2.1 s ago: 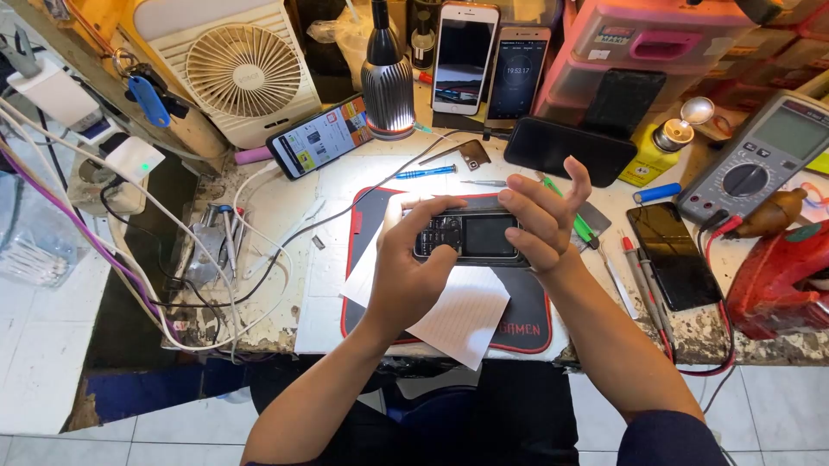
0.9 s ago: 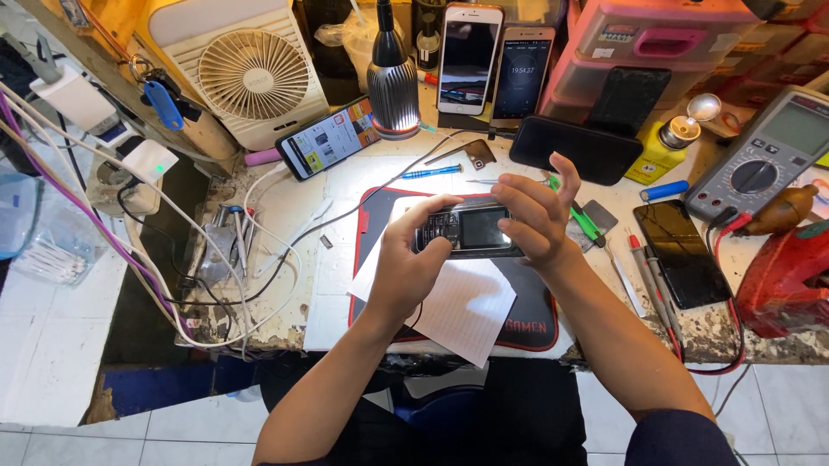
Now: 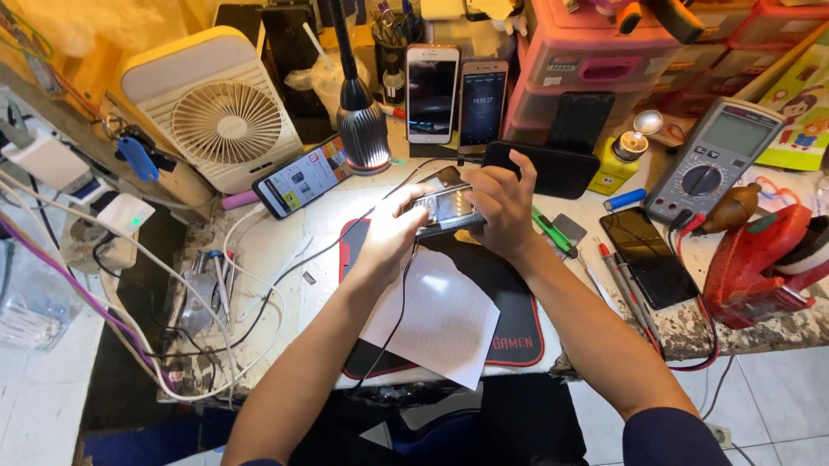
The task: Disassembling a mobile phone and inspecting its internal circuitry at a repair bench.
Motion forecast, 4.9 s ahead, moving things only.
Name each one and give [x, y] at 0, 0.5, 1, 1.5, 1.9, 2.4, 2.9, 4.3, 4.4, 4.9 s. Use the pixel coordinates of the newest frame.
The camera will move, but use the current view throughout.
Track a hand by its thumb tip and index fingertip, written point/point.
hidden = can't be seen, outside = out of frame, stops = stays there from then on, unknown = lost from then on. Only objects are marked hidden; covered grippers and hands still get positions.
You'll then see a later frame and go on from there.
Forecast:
opened phone with green circuit board: [447, 210] [393, 220] [397, 219] [387, 224] [374, 269] [396, 267] [418, 256] [386, 279] [376, 290] [360, 313]
red and black alligator clip lead: [404, 278] [377, 278] [378, 277] [375, 277] [378, 285] [401, 282] [417, 271] [399, 283] [391, 290] [379, 312]
left hand: [431, 220]/[446, 190] [412, 236]/[426, 206] [412, 245]/[429, 220] [408, 221]/[415, 209] [416, 233]/[420, 277] [409, 236]/[409, 251] [395, 229]/[404, 218] [401, 227]/[401, 221] [402, 228]/[402, 223] [395, 220]/[394, 223]
right hand: [445, 209]/[466, 196] [427, 221]/[448, 214] [429, 211]/[440, 209] [428, 217]/[441, 202] [434, 236]/[444, 221] [435, 255]/[440, 244] [428, 258]/[438, 242] [429, 236]/[437, 235] [429, 239]/[436, 239] [432, 224]/[436, 237]

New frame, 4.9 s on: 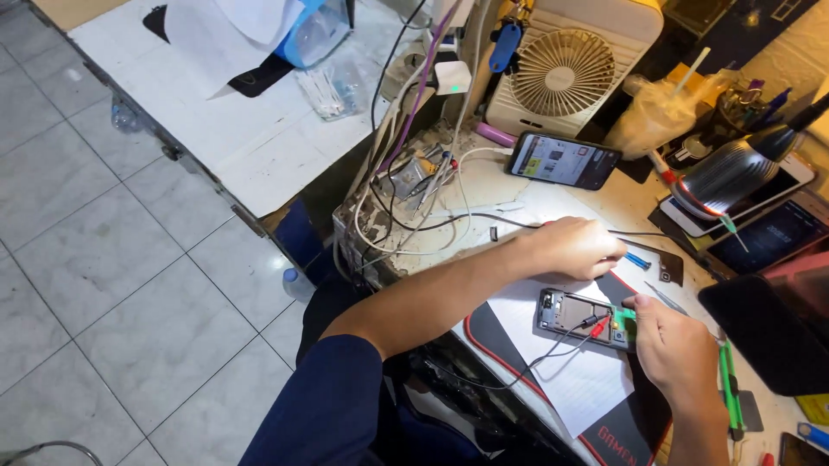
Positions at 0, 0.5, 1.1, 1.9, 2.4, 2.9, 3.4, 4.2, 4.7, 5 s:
opened phone with green circuit board: [587, 320] [591, 325] [587, 329] [589, 329] [609, 332] stops
purple charging cable: [414, 110] [414, 110] [407, 168] [272, 119] [397, 180] [434, 177] [467, 127] [202, 62] [381, 91] [404, 114]
left hand: [609, 263]/[602, 265] [548, 280]/[559, 282] [385, 199]/[382, 204] [215, 130]/[215, 155] [359, 193]/[374, 194] [391, 216]/[410, 199] [355, 365]/[404, 341] [106, 196]/[154, 181] [369, 129]/[389, 122] [404, 139]/[415, 146]
right hand: [645, 298]/[625, 307] [655, 298]/[630, 310] [646, 306]/[627, 314] [650, 304]/[625, 312] [524, 272]/[517, 268] [422, 199]/[432, 209] [719, 13]/[590, 33] [474, 171]/[448, 166] [426, 170]/[412, 131] [435, 167]/[424, 126]

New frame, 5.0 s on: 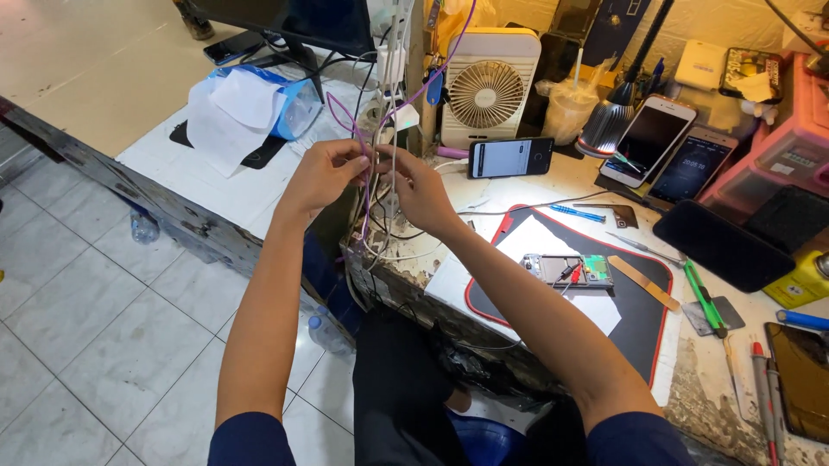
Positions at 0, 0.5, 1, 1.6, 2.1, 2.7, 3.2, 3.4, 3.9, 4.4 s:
purple charging cable: [363, 142] [368, 134] [397, 160] [511, 206] [523, 173] [518, 117] [414, 141] [418, 156] [432, 146] [437, 148]
gold smartphone with clock display: [690, 168] [690, 168] [690, 168] [690, 168] [690, 168] [690, 168] [690, 168] [690, 168] [690, 168] [717, 164]
left hand: [366, 158]/[375, 162] [396, 141]/[400, 151] [368, 137]/[375, 136] [346, 174]/[331, 155] [478, 192]/[486, 194] [453, 141]/[454, 144] [510, 167]/[518, 170] [570, 158]/[594, 137] [632, 165]/[622, 145] [613, 157]/[599, 163]
right hand: [395, 173]/[378, 147] [371, 182]/[380, 159] [404, 191]/[408, 184] [607, 197]/[594, 208] [605, 163]/[595, 168] [602, 102]/[591, 115] [585, 153]/[581, 153] [585, 173]/[591, 171] [639, 130]/[630, 134] [671, 151]/[723, 123]

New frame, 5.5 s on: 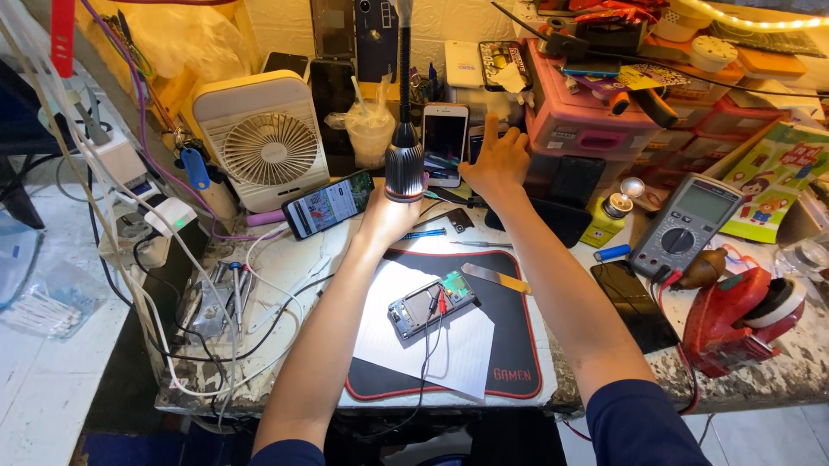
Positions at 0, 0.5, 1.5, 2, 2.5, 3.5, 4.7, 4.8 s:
gold smartphone with clock display: [486, 145] [478, 123] [468, 133] [466, 132] [459, 133] [479, 133] [481, 173] [480, 171]
left hand: [423, 190]/[421, 193] [420, 190]/[426, 175] [424, 182]/[424, 184] [422, 183]/[426, 171] [415, 193]/[424, 180] [437, 150]/[434, 134] [453, 164]/[466, 151] [453, 163]/[463, 151]
right hand: [465, 166]/[494, 120] [461, 132]/[488, 86] [468, 120]/[498, 106] [464, 121]/[497, 103] [458, 126]/[488, 102] [477, 117]/[510, 116] [580, 91]/[567, 125] [574, 92]/[567, 128]

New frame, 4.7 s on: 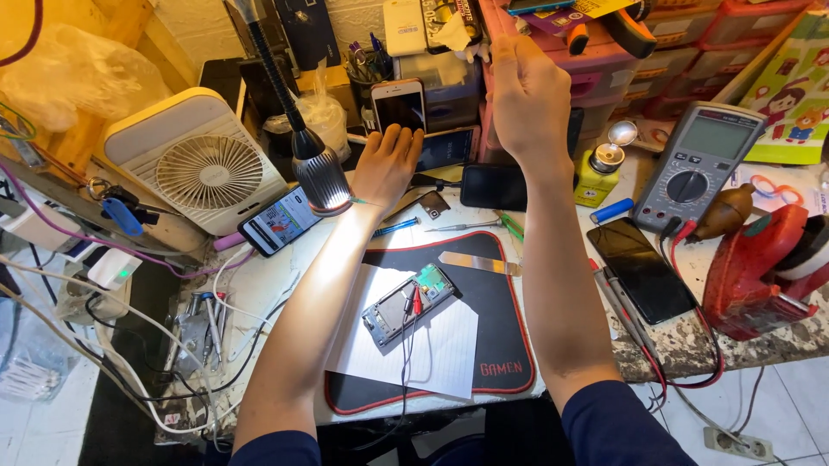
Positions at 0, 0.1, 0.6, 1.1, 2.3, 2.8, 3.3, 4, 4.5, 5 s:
opened phone with green circuit board: [409, 304] [409, 304] [409, 304] [409, 304] [409, 304] [409, 304] [409, 304] [413, 258] [405, 239] [405, 237]
red and black alligator clip lead: [412, 309] [412, 309] [412, 309] [412, 309] [412, 309] [412, 309] [412, 309] [418, 268] [406, 250] [404, 255]
left hand: [408, 146]/[418, 129] [408, 146]/[415, 130] [396, 134]/[403, 131] [401, 141]/[407, 137] [385, 172]/[399, 148] [375, 253]/[367, 257] [383, 277]/[389, 278] [404, 271]/[411, 242] [396, 251]/[396, 218] [396, 254]/[397, 221]
right hand: [508, 40]/[504, 85] [503, 42]/[504, 90] [448, 83]/[449, 92] [448, 84]/[451, 92] [438, 91]/[436, 91] [413, 228]/[406, 230] [435, 322]/[410, 268] [440, 252]/[411, 216] [419, 249]/[414, 244] [415, 254]/[410, 253]

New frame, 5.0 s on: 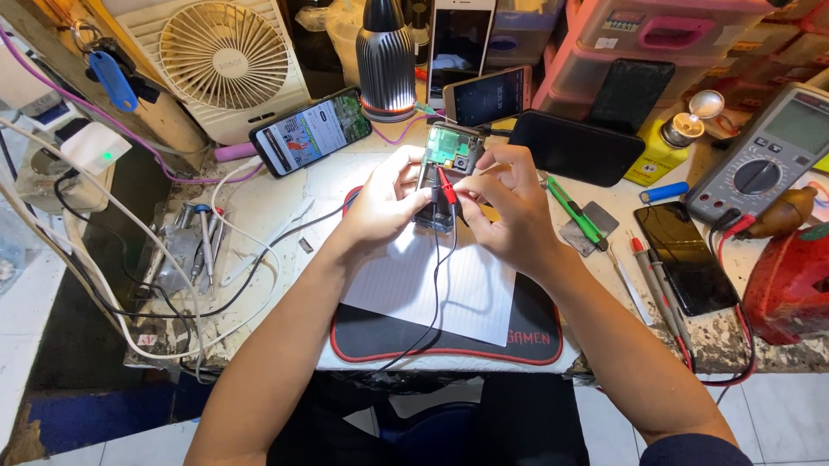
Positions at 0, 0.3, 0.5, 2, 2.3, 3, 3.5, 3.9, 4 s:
opened phone with green circuit board: [446, 177] [444, 175] [444, 173] [446, 170] [445, 168] [455, 170] [429, 156] [423, 159] [420, 161]
red and black alligator clip lead: [443, 197] [444, 192] [443, 190] [446, 189] [445, 188] [437, 205] [410, 345] hidden hidden
left hand: [435, 194]/[443, 155] [434, 193]/[440, 147] [434, 195]/[427, 130] [441, 198]/[437, 175] [437, 195]/[437, 173] [445, 205]/[434, 166] [425, 178]/[400, 132] [430, 166]/[418, 132] [431, 169]/[411, 122]
right hand: [462, 194]/[461, 191] [462, 198]/[459, 182] [460, 199]/[456, 176] [461, 198]/[460, 178] [460, 199]/[458, 179] [444, 209]/[451, 196] [417, 347]/[389, 337] [414, 365]/[405, 367] [447, 223]/[462, 247]

